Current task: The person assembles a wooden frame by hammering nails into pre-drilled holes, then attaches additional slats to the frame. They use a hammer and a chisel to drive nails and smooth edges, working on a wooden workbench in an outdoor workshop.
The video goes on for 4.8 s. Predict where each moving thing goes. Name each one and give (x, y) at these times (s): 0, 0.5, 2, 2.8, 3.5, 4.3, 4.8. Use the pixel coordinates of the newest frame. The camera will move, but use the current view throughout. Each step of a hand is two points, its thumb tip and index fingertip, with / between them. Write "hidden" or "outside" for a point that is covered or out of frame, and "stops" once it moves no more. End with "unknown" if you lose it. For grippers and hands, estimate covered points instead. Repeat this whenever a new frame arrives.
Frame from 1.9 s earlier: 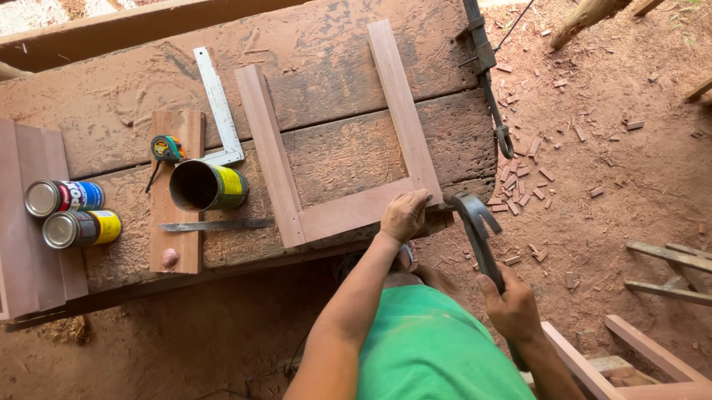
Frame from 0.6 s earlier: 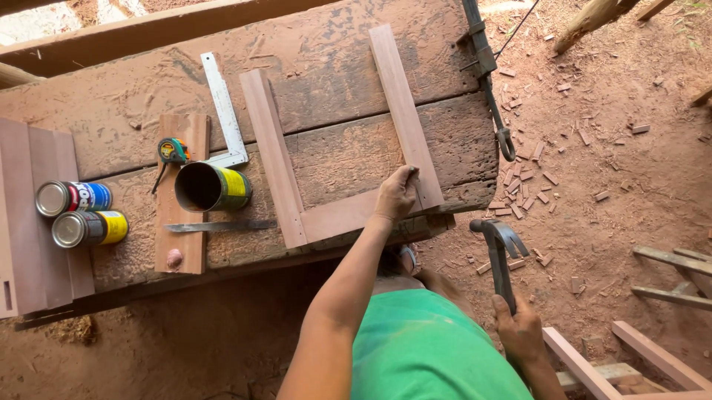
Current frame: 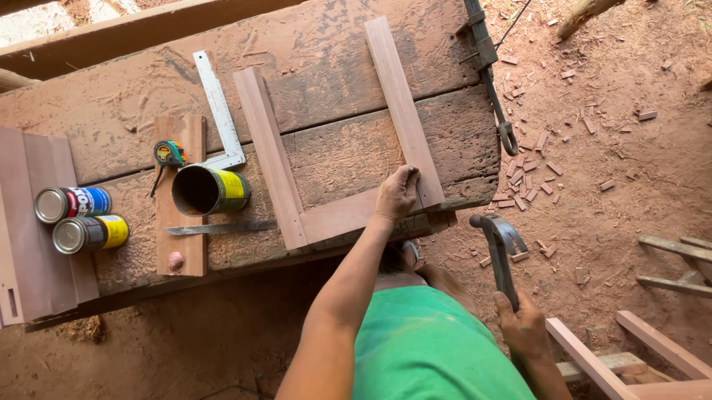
claw hammer: (505, 281) (490, 265) (495, 260) (473, 234) (511, 284) (501, 270) (471, 251)
left hand: (416, 175)/(414, 171) (419, 178)/(421, 171) (416, 176)/(417, 172) (422, 183)/(426, 177) (410, 180)/(411, 174) (424, 197)/(427, 189) (424, 201)/(428, 192)
right hand: (499, 297)/(498, 291) (487, 282)/(485, 276) (489, 272)/(485, 271) (470, 259)/(476, 241) (506, 304)/(505, 302) (495, 290)/(493, 279) (464, 269)/(471, 263)

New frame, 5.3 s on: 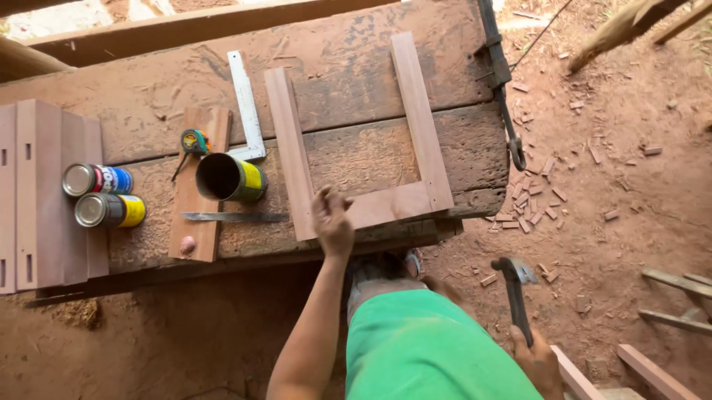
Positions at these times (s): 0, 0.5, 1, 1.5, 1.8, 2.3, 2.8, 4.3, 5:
claw hammer: (518, 311) (511, 251) (495, 234) (487, 233) (489, 234) (493, 226) (487, 240) (491, 225) (490, 223)
U-shaped wooden frame: (359, 156) (359, 156) (359, 156) (359, 156) (359, 156) (359, 156) (359, 156) (355, 155) (302, 95)
thin metal nail punch: (326, 202) (296, 261) (283, 245) (284, 226) (253, 254) (275, 211) (259, 203) stops
left hand: (335, 194)/(335, 186) (304, 264)/(299, 255) (287, 244)/(288, 239) (289, 228)/(287, 230) (258, 245)/(258, 253) (277, 215)/(273, 204) (357, 199)/(354, 191) (428, 131)/(388, 134) (298, 106)/(302, 87)
right hand: (515, 329)/(513, 338) (507, 265)/(505, 278) (485, 239)/(488, 247) (478, 240)/(480, 250) (477, 239)/(480, 248) (482, 237)/(485, 251) (479, 250)/(481, 262) (483, 239)/(483, 252) (484, 239)/(486, 253)

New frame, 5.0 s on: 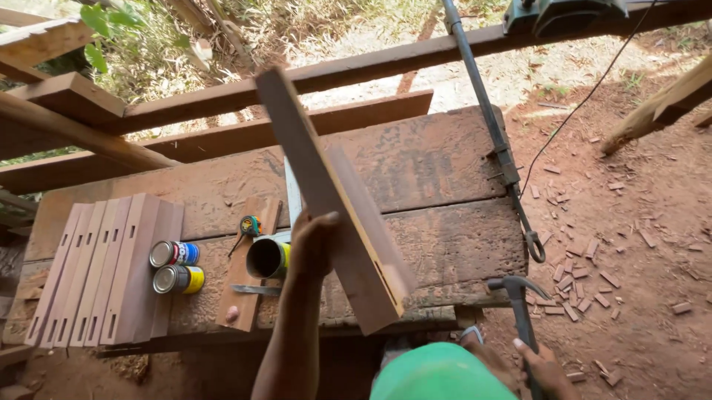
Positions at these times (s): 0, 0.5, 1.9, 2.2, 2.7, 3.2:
claw hammer: (525, 328) (515, 350) (410, 317) (414, 317) (440, 327) (515, 312)
U-shaped wooden frame: (339, 211) (399, 243) (398, 231) (398, 231) (397, 234) (395, 237)
left hand: (335, 221)/(340, 204) (336, 240)/(341, 239) (342, 261)/(338, 255) (342, 260)/(339, 254) (338, 261)/(332, 253) (424, 273)/(415, 256)
right hand: (520, 346)/(522, 362) (509, 356)/(507, 365) (422, 335)/(424, 327) (419, 334)/(424, 328) (444, 338)/(448, 334) (507, 334)/(502, 337)

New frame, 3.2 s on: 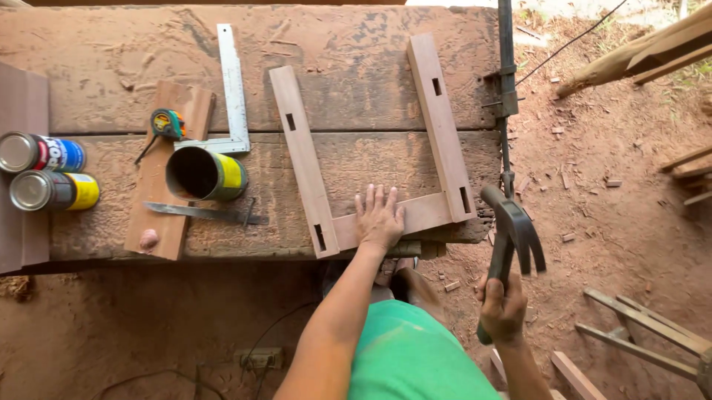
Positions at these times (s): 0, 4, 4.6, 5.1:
claw hammer: (501, 258) (486, 270) (486, 275) (485, 281)
U-shaped wooden frame: (375, 167) (325, 161) (384, 172) (371, 166)
left hand: (401, 209)/(391, 189) (349, 215)/(345, 151) (387, 251)/(384, 206) (335, 214)/(314, 196)
right hand: (490, 278)/(483, 280) (488, 289)/(482, 309) unknown

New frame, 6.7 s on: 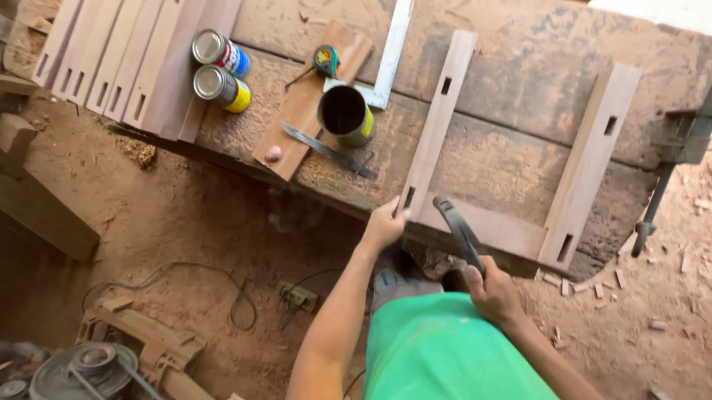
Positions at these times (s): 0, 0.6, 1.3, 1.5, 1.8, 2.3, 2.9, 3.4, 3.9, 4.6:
claw hammer: (471, 253) (453, 248) (487, 268) (518, 304) (553, 319) (536, 303) (537, 361) (557, 291) (593, 267) (596, 252)
U-shaped wooden frame: (512, 178) (511, 169) (511, 169) (511, 169) (511, 169) (511, 169) (525, 182) (654, 171) (666, 154) (665, 103)
left hand: (404, 215)/(399, 199) (399, 204)/(401, 196) (397, 204)/(395, 190) (464, 227)/(473, 214) (504, 214)/(503, 188) (509, 209)/(507, 183) (493, 248)/(509, 211) (634, 201)/(595, 182) (642, 186)/(613, 152) (560, 197)/(564, 200)
right hand: (467, 269)/(472, 268) (455, 263)/(464, 267) (485, 290)/(495, 285) (518, 319)/(518, 317) (554, 329)/(547, 328) (535, 315)/(545, 304) (539, 380)/(524, 386) (556, 313)/(563, 307) (648, 239)/outside outside

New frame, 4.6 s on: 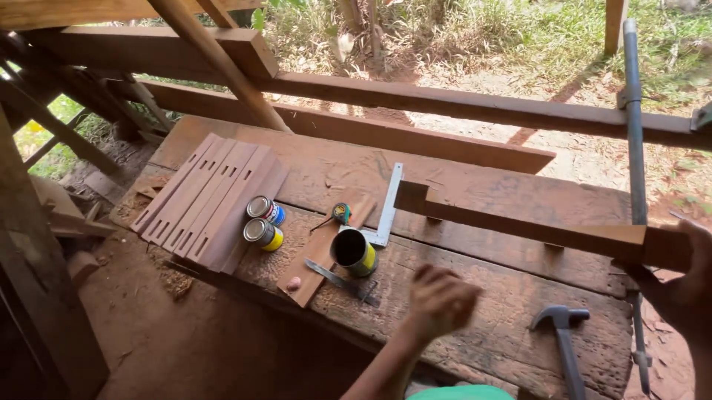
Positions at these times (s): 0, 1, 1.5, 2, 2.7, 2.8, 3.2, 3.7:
U-shaped wooden frame: (540, 228) (522, 229) (512, 224) (531, 235) (509, 245) (513, 246) (478, 250) (488, 255)
left hand: (475, 286)/(480, 288) (427, 230)/(406, 192) (424, 229)/(411, 196) (426, 229)/(413, 192) (387, 244)/(405, 210) (388, 242)/(405, 208) (373, 233)/(368, 231) (377, 234)/(377, 227)

